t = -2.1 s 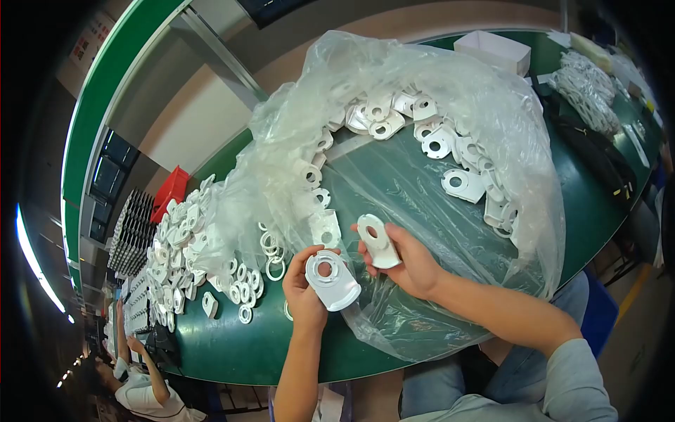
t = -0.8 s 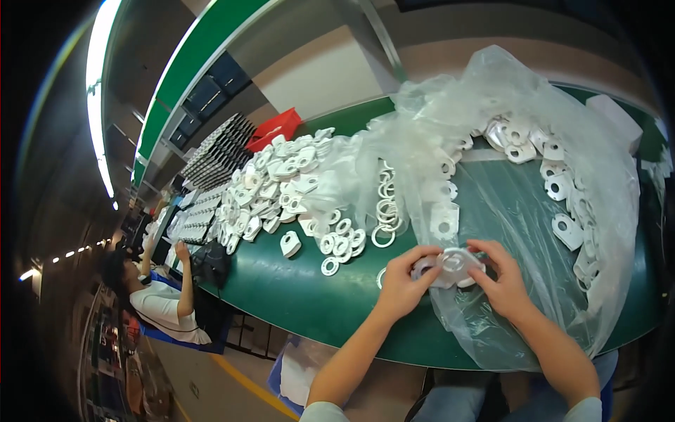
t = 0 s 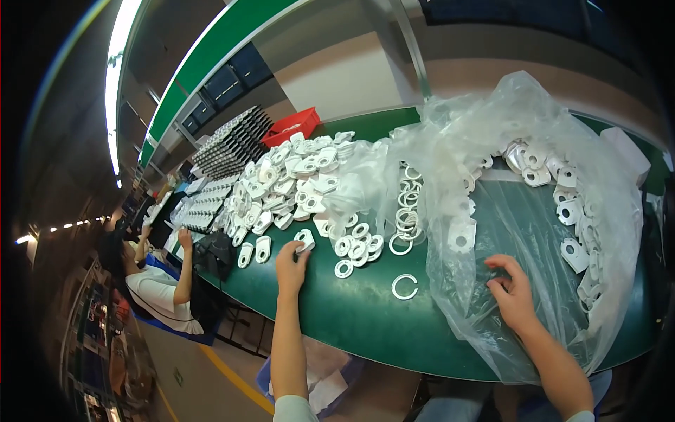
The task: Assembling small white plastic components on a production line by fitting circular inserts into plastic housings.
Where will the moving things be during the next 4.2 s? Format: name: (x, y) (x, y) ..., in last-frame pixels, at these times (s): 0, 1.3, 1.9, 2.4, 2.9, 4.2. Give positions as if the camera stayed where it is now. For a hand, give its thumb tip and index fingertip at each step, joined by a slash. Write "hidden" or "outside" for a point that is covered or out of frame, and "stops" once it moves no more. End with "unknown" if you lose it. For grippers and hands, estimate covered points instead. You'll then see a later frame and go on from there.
white plastic housing: (304, 241) (270, 236) stops
white plastic housing: (568, 213) (568, 213) (568, 213) (565, 208) (563, 203) (544, 219)
white circular insert: hidden hidden hidden hidden (349, 220) (416, 216)
left hand: (304, 251)/(296, 243) (293, 252)/(276, 239) (404, 227)/(403, 215) (379, 221)/(382, 209) (342, 225)/(346, 222) (404, 210)/(411, 201)
right hand: (491, 287)/(488, 265) (493, 286)/(487, 271) (487, 286)/(481, 277) (537, 229)/(534, 218) (568, 219)/(566, 210) (543, 217)/(541, 217)

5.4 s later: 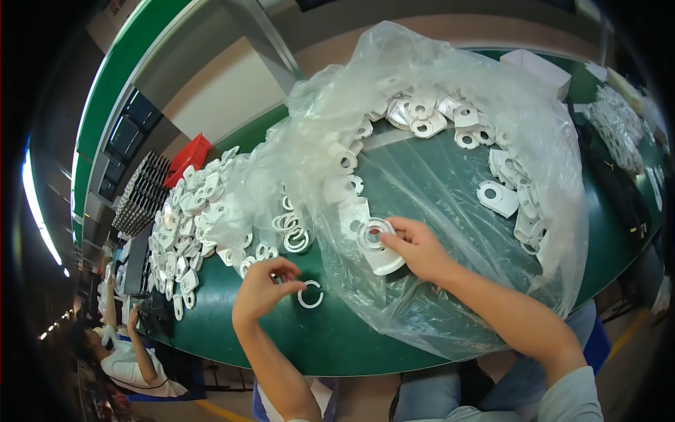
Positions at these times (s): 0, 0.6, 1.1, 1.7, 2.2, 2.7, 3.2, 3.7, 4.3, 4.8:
white plastic housing: (381, 248) (383, 242) (383, 242) (381, 245) (385, 238) (390, 244) (381, 255) (156, 281) hidden hidden
white C-shaped ring: (310, 294) (304, 248) (365, 229) (371, 231) (372, 223) (379, 225) (368, 237) hidden hidden hidden
left hand: (304, 285)/(297, 273) (282, 246)/(280, 236) (344, 228)/(346, 218) (349, 231)/(352, 218) (354, 230)/(356, 221) (363, 235)/(365, 222) (366, 248)/(363, 238) (164, 279)/(166, 275) (271, 242)/(270, 238) (267, 258)/(258, 251)
right hand: (381, 236)/(372, 235) (382, 220)/(368, 229) (386, 211)/(366, 224) (375, 248)/(365, 225) (379, 238)/(371, 225) (383, 230)/(375, 237) (380, 233)/(375, 246) (382, 242)/(376, 253) (454, 151)/(453, 150) (495, 213)/(495, 197)

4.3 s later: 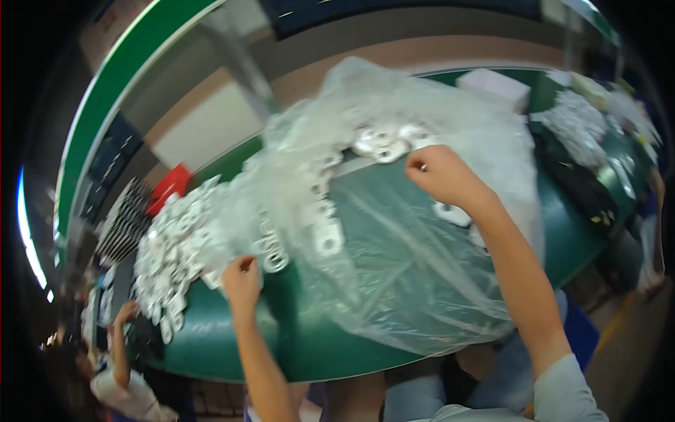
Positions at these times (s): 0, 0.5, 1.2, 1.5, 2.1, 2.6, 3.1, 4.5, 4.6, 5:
white plastic housing: (452, 213) (451, 206) (355, 260) (347, 263) (354, 260) (352, 256) stops
white circular insert: hidden (243, 273) (240, 256) (333, 250) (346, 250) (345, 247) (344, 244) stops
white C-shaped ring: hidden hidden hidden hidden hidden (249, 265) (296, 257) (345, 235) stops
left hand: (253, 264)/(252, 260) (250, 279)/(242, 272) (232, 259)/(230, 257) (318, 264)/(321, 254) (274, 263)/(275, 250) (255, 262)/(253, 258) (291, 253)/(297, 253) (335, 245)/(336, 245) stops
right hand: (413, 172)/(413, 171) (459, 224)/(457, 209) (352, 258)/(344, 238) (345, 260)/(339, 247) (350, 251)/(343, 243) (351, 249)/(343, 240) (357, 256)/(343, 236) (358, 253)/(350, 228) stops

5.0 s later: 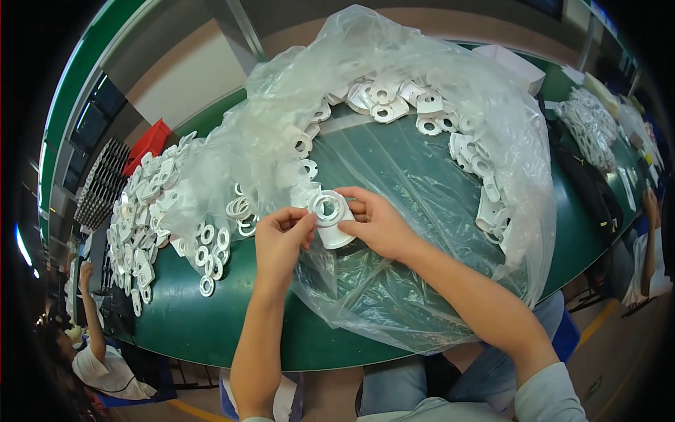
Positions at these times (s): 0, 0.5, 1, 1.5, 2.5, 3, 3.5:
white plastic housing: (333, 220) (339, 220) (339, 225) (338, 219) (340, 227) (344, 244) (349, 241)
white circular insert: (328, 209) (333, 209) (332, 213) (328, 209) (333, 216) (334, 235) (338, 232)
white C-shaped ring: (327, 206) (332, 207) (331, 211) (326, 205) (333, 207) (333, 224) (336, 225)
left hand: (314, 215)/(314, 217) (311, 212)/(307, 208) (314, 216)/(315, 212) (311, 212)/(316, 209) (318, 217)/(318, 196) (319, 224)/(322, 215) (335, 236)/(332, 222)
right hand: (338, 227)/(331, 196) (338, 225)/(335, 197) (337, 230)/(335, 205) (336, 224)/(330, 202) (336, 213)/(328, 219) (334, 220)/(335, 237) (344, 202)/(337, 232)

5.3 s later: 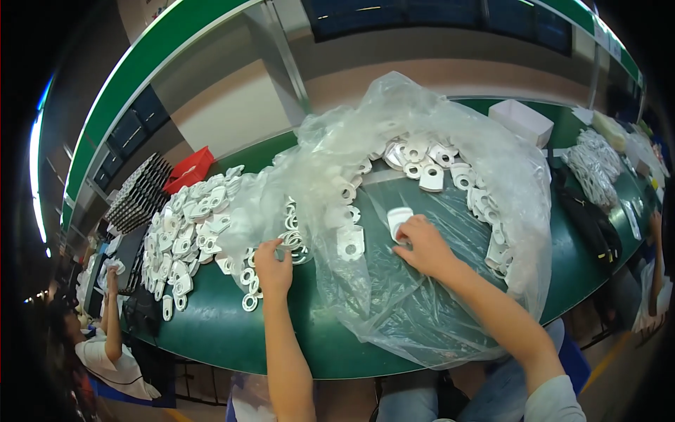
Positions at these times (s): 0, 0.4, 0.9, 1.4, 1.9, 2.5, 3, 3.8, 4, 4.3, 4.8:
white plastic housing: (401, 224) (415, 224) (384, 260) (385, 247) (400, 242) (399, 255) (396, 257) stops
white circular insert: hidden (270, 265) (367, 241) (395, 245) (401, 235) (397, 243) (394, 246) (389, 250) stops
white C-shaped ring: hidden hidden hidden hidden hidden (293, 260) (292, 240) (367, 256) (361, 247) (358, 240) (345, 238)
left hand: (283, 248)/(280, 239) (273, 268)/(262, 263) (352, 255)/(361, 240) (381, 268)/(397, 251) (396, 261)/(402, 239) (297, 266)/(293, 260) (286, 239)/(284, 228) (358, 273)/(365, 251) (355, 261)/(356, 239) (353, 252)/(351, 233) (344, 251)/(329, 227)
right hand: (405, 248)/(406, 234) (419, 244)/(424, 217) (394, 277)/(387, 225) (395, 260)/(397, 212) (401, 239)/(390, 222) (401, 242)/(389, 240) (398, 255)/(387, 241) (391, 269)/(381, 246) stops

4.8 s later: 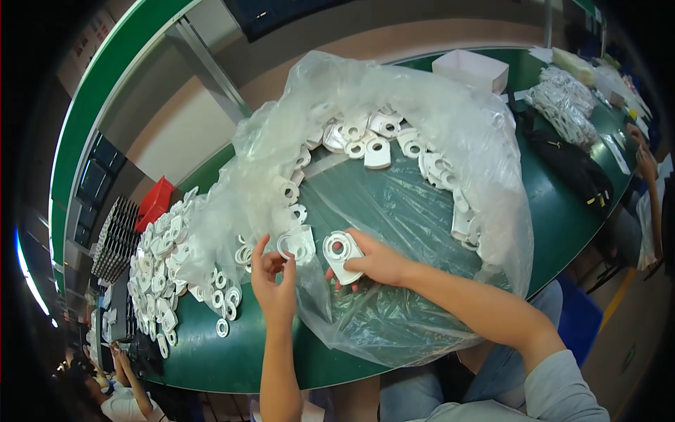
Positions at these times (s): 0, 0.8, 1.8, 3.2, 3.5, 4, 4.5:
white plastic housing: (344, 257) (341, 259) (340, 262) (346, 254) (347, 261) (345, 263) (342, 273)
white C-shaped ring: (290, 246) (303, 254) (328, 255) (326, 246) (335, 248) (336, 251) (332, 259)
left hand: (291, 260)/(271, 238) (307, 265)/(304, 252) (332, 272)/(336, 261) (316, 261)/(312, 245) (326, 260)/(327, 250) (324, 263)/(326, 253) (323, 267)/(324, 254)
right hand: (346, 267)/(332, 245) (344, 269)/(328, 250) (342, 272)/(328, 257) (347, 254)/(332, 242) (346, 266)/(333, 253) (340, 255)/(335, 258) (337, 264)/(335, 271)

